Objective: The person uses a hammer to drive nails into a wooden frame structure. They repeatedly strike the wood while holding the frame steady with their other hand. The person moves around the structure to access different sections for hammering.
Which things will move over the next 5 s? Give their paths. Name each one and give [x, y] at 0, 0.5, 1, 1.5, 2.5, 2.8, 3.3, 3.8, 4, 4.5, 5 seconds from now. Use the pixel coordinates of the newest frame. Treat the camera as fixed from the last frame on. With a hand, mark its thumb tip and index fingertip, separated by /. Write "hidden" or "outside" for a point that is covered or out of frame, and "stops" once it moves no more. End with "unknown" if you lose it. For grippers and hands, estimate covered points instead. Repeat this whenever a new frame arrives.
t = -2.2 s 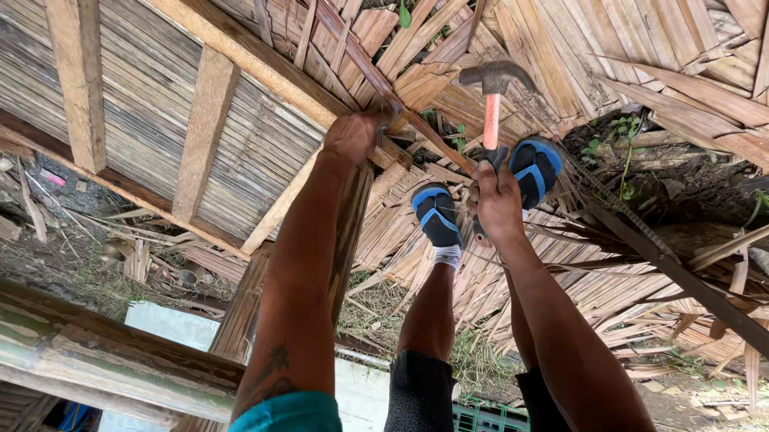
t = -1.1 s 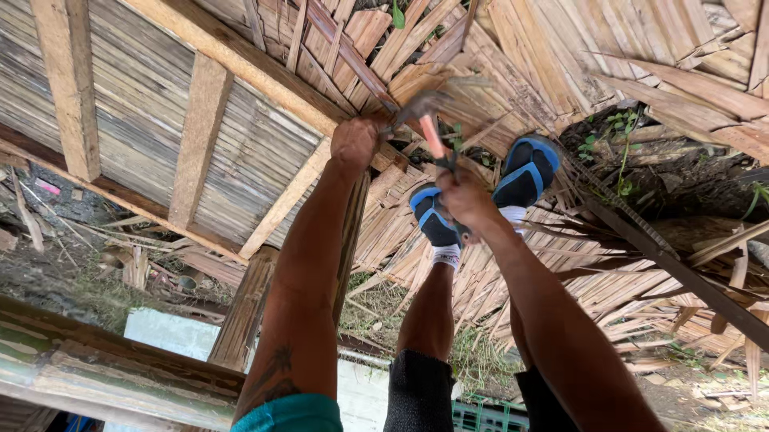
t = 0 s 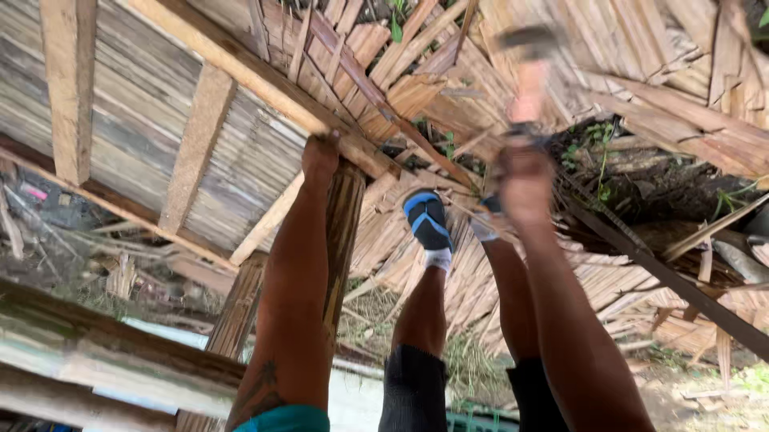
claw hammer with orange and black handle: [526, 106] [565, 100] [530, 126] [494, 121] [454, 198] [445, 204] outside [164, 348] [191, 318] [211, 347] [298, 343]
left hand: [336, 130]/[323, 139] [340, 130]/[323, 139] [342, 130]/[326, 137] [339, 129]/[326, 138] [371, 147]/[371, 161] [429, 235]/[431, 237] [283, 369]/[300, 352] outside/[163, 431] outside/[168, 424] outside/[239, 401] [243, 395]/[270, 386]
right hand: [510, 146]/[504, 152] [558, 144]/[530, 150] [515, 159]/[505, 172] [477, 159]/[470, 165] [455, 217]/[450, 219] [456, 248]/[475, 227] outside [210, 372]/[209, 352] [224, 339]/[226, 317] [219, 372]/[240, 337] [313, 386]/[352, 347]

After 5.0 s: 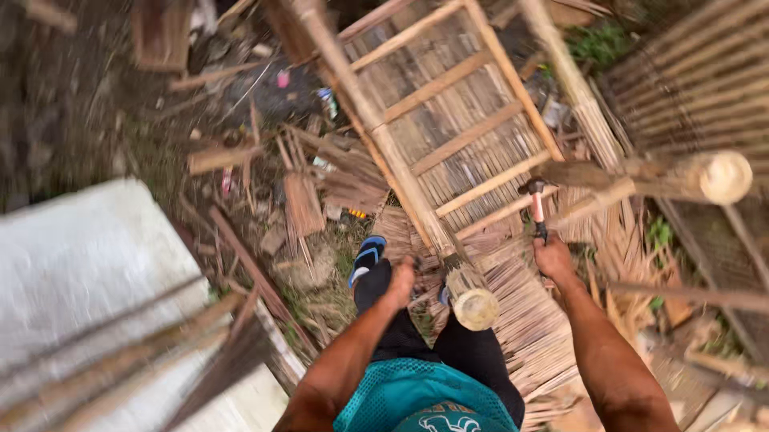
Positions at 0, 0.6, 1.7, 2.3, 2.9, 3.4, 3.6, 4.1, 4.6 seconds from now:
claw hammer with orange and black handle: [538, 212] [488, 330] [438, 292] [443, 272] [454, 310] [450, 314] [443, 325] [438, 330] [432, 289]
small bunch of metal nails: hidden [387, 295] [453, 249] [443, 239] hidden hidden hidden hidden hidden
left hand: [413, 251]/[425, 259] [412, 309]/[408, 305] [453, 253]/[456, 253] [442, 242]/[443, 242] [442, 236]/[450, 236] [444, 224]/[447, 227] [445, 225]/[448, 228] [447, 225]/[449, 227] [456, 238]/[460, 238]
right hand: [533, 232]/[542, 235] [468, 336]/[460, 337] [428, 293]/[425, 290] [435, 277]/[435, 276] [443, 309]/[437, 302] [437, 311]/[429, 305] [445, 299]/[441, 292] [442, 301]/[439, 293] [429, 280]/[426, 275]

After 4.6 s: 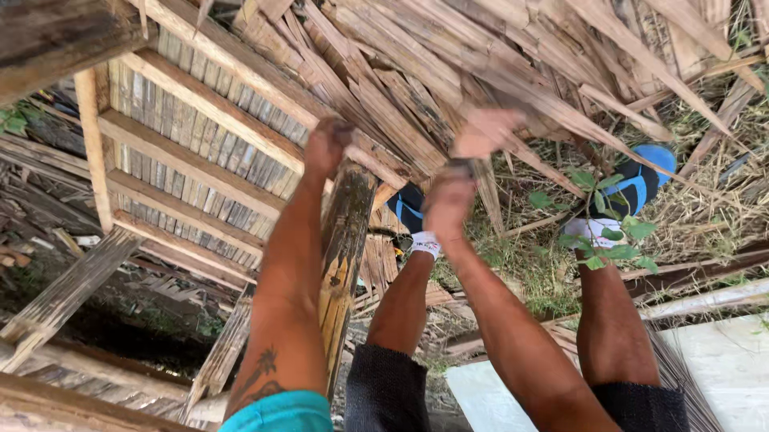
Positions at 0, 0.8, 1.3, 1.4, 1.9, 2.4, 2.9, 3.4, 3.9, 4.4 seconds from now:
claw hammer with orange and black handle: [472, 144] [457, 161] [429, 165] [445, 154] [567, 107] [493, 127] [454, 152] [425, 170] [440, 195] [466, 267]
small bunch of metal nails: hidden [385, 132] [384, 147] [385, 145] hidden hidden hidden hidden [383, 131] [547, 226]
left hand: [354, 129]/[353, 113] [398, 134]/[400, 123] [395, 148]/[396, 140] [395, 148]/[394, 140] [355, 163]/[371, 132] [352, 154]/[365, 135] [354, 142]/[351, 133] [358, 134]/[367, 112] [403, 138]/[408, 109] [567, 248]/[575, 222]
right hand: [449, 167]/[442, 170] [453, 189]/[450, 192] [443, 189]/[444, 193] [450, 185]/[454, 182] [547, 157]/[526, 179] [496, 175]/[492, 178] [457, 192]/[458, 195] [427, 192]/[424, 201] [432, 199]/[428, 219] [455, 273]/[442, 287]

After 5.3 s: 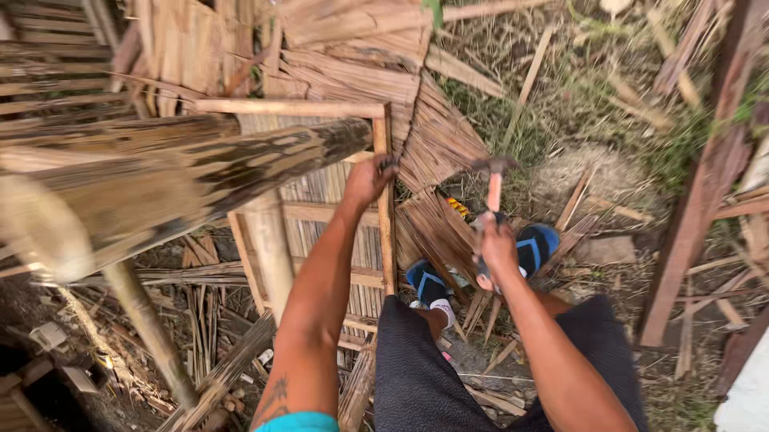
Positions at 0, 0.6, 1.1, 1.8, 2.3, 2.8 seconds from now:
claw hammer with orange and black handle: [494, 202] [485, 154] [510, 161] [434, 154] [426, 163] [419, 160]
small bunch of metal nails: [388, 163] [399, 118] [399, 115] hidden hidden hidden
left hand: [399, 168]/[394, 157] [402, 121]/[406, 116] [396, 119]/[400, 118] [396, 165]/[368, 160] stops
right hand: [488, 211]/[482, 220] [469, 170]/[462, 170] [478, 170]/[466, 171] [434, 170]/[434, 165] [427, 167]/[425, 178] [417, 169]/[414, 172]

